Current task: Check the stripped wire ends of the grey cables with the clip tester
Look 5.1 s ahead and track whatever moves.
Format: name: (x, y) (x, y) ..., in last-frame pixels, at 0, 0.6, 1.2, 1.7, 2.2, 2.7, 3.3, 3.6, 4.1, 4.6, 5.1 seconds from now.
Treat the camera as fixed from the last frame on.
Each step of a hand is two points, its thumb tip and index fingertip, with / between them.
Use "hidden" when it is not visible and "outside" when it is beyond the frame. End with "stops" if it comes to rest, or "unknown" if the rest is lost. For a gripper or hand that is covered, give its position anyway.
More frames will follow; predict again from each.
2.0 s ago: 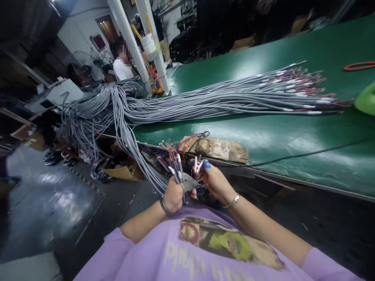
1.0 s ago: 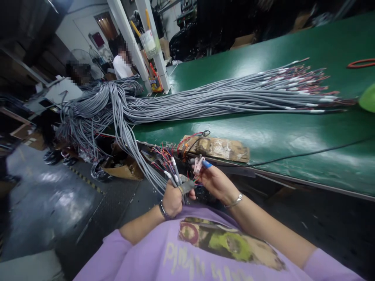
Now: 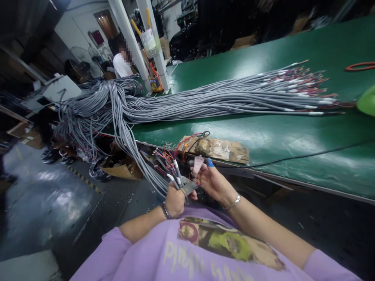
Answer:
bunch of grey cables with stripped ends: (176, 180) (185, 184) (179, 182) (179, 173) (181, 174) (177, 175) (178, 176) (179, 181) (181, 181) (178, 181) (177, 173)
left hand: (197, 180)/(192, 188) (204, 191)/(196, 196) (198, 185)/(190, 193) (201, 178)/(191, 182) (202, 180)/(193, 185) (197, 176)/(191, 184) (199, 177)/(192, 185) (198, 184)/(191, 192) (199, 184)/(194, 191) (197, 183)/(192, 192) (198, 179)/(192, 185)
right hand: (205, 158)/(196, 166) (193, 186)/(195, 188) (193, 181)/(198, 185) (203, 157)/(195, 165) (202, 156)/(193, 163) (201, 160)/(196, 167) (203, 158)/(194, 166) (197, 179)/(197, 182) (196, 181)/(198, 182) (191, 181)/(196, 184) (199, 164)/(196, 169)

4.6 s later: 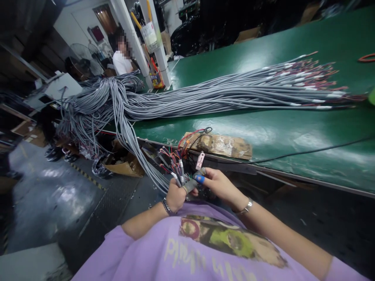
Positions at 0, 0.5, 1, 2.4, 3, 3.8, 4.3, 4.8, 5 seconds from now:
bunch of grey cables with stripped ends: (180, 178) (179, 170) (182, 169) (180, 173) (182, 178) (186, 177) (179, 177) (182, 170) (183, 170)
left hand: (198, 180)/(194, 188) (199, 176)/(193, 181) (204, 175)/(196, 179) (202, 173)/(196, 181) (202, 180)/(197, 189) (205, 183)/(198, 192) (198, 178)/(194, 189) (204, 173)/(197, 180) (204, 173)/(198, 180)
right hand: (192, 178)/(198, 181) (201, 160)/(197, 166) (203, 152)/(192, 160) (203, 154)/(191, 158) (198, 174)/(199, 180) (197, 177)/(198, 179) (206, 160)/(207, 167) (204, 152)/(194, 163) (205, 152)/(192, 161)

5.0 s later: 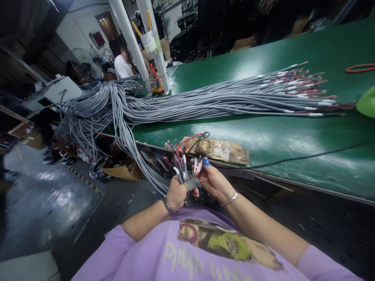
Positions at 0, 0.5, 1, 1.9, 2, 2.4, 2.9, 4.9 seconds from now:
bunch of grey cables with stripped ends: (182, 175) (178, 180) (179, 185) (176, 182) (176, 182) (177, 183) (176, 183) (179, 174)
left hand: (203, 178)/(197, 184) (195, 181)/(193, 192) (197, 189)/(194, 194) (194, 183)/(192, 194) (194, 183)/(192, 194) (196, 184)/(192, 194) (194, 183)/(191, 194) (201, 177)/(195, 184)
right hand: (203, 156)/(190, 165) (200, 185)/(199, 184) (191, 182)/(195, 187) (189, 180)/(193, 184) (189, 179)/(192, 184) (187, 179)/(191, 185) (188, 178)/(192, 183) (202, 158)/(191, 164)

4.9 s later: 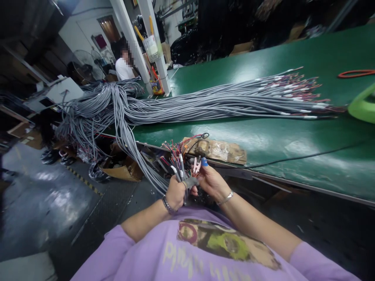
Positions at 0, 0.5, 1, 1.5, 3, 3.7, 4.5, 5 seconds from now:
bunch of grey cables with stripped ends: (179, 174) (179, 177) (177, 178) (177, 178) (174, 181) (181, 183) (176, 175) (179, 177)
left hand: (201, 176)/(194, 184) (200, 180)/(194, 187) (198, 177)/(193, 187) (198, 177)/(194, 188) (195, 179)/(192, 189) (199, 187)/(195, 194) (195, 173)/(193, 181) (200, 176)/(195, 184)
right hand: (202, 159)/(191, 164) (202, 158)/(193, 165) (200, 160)/(191, 163) (202, 159)/(192, 163) (204, 164)/(196, 171) (192, 184)/(192, 185) (202, 158)/(196, 166) (201, 157)/(194, 163)

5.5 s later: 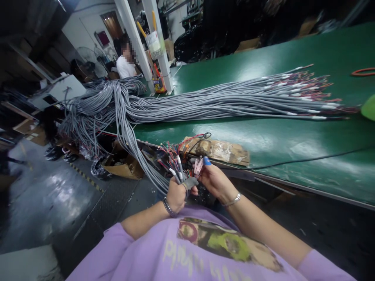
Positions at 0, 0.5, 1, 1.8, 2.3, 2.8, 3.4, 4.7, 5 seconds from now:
bunch of grey cables with stripped ends: (178, 176) (173, 178) (177, 177) (175, 177) (177, 175) (176, 179) (176, 179) (157, 177) (167, 183)
left hand: (199, 175)/(195, 185) (194, 176)/(191, 186) (196, 175)/(192, 184) (196, 176)/(192, 184) (197, 176)/(193, 183) (197, 179)/(192, 187) (195, 182)/(193, 188) (163, 167)/(169, 180) (181, 187)/(183, 191)
right hand: (202, 156)/(195, 164) (200, 159)/(195, 165) (199, 158)/(196, 163) (203, 160)/(196, 164) (200, 161)/(195, 164) (206, 162)/(200, 167) (205, 182)/(203, 183) (202, 198)/(202, 197) (192, 201)/(194, 199)

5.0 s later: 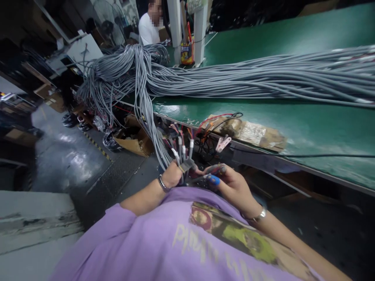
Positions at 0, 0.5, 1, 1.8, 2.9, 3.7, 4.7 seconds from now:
bunch of grey cables with stripped ends: (181, 157) (190, 167) (203, 167) (183, 154) (192, 158) (189, 157) (189, 157)
left hand: (195, 162)/(194, 167) (204, 182)/(198, 177) (218, 187)/(214, 174) (200, 162)/(199, 161) (211, 165)/(202, 170) stops
right hand: (207, 175)/(207, 174) (200, 168)/(204, 175) (208, 168)/(209, 168) unknown

